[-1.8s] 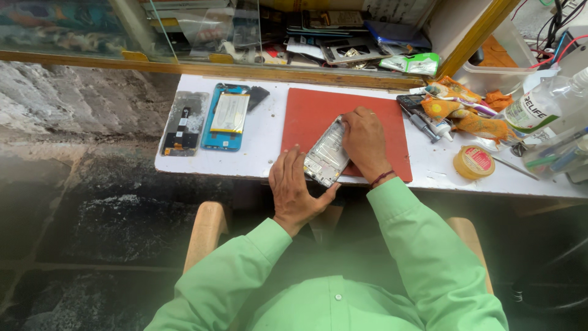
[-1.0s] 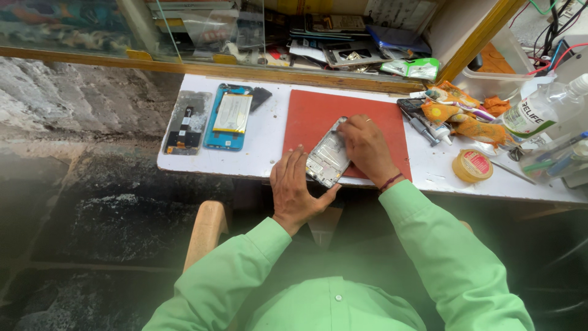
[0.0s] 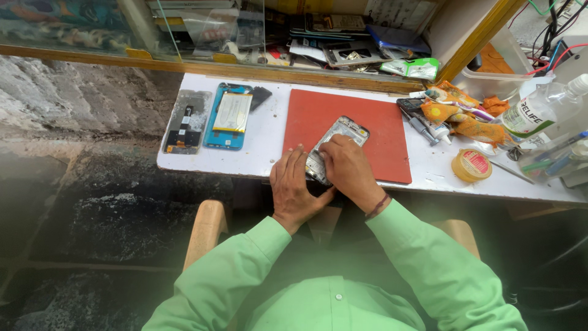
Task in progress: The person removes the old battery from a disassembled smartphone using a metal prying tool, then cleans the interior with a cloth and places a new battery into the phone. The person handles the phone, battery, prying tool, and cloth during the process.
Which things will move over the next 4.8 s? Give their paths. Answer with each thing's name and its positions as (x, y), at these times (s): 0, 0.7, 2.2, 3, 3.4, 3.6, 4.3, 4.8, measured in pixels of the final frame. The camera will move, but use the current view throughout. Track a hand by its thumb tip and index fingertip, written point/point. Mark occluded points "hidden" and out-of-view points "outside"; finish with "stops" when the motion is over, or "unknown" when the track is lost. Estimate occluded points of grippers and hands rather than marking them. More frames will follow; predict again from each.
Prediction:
right hand: (324, 153)/(321, 150) (324, 148)/(323, 145) (348, 129)/(348, 129) (345, 121)/(346, 121) (345, 122)/(345, 124) (341, 134)/(341, 136) (338, 132)/(339, 131) (337, 121)/(339, 121)

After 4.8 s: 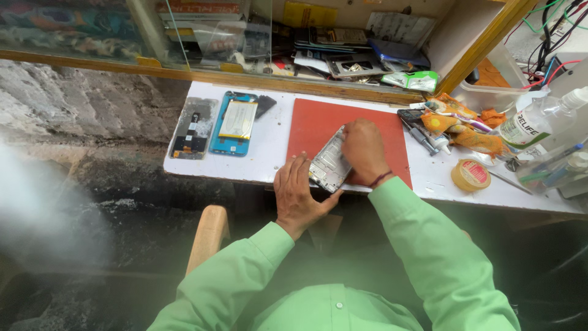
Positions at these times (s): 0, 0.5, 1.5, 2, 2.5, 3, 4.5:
silver smartphone chassis: (334, 159) (335, 159) (335, 159) (412, 213) (582, 236) (558, 231) (323, 155)
left hand: (338, 192)/(308, 159) (338, 192)/(308, 159) (333, 189)/(303, 157) (393, 251)/(373, 199) (403, 276)/(395, 237) (364, 262)/(360, 233) (307, 168)/(312, 165)
right hand: (339, 130)/(340, 130) (343, 127)/(344, 126) (401, 139)/(410, 140) (417, 239)/(394, 211) (522, 235)/outside (496, 238)/(547, 231) (398, 183)/(390, 176)

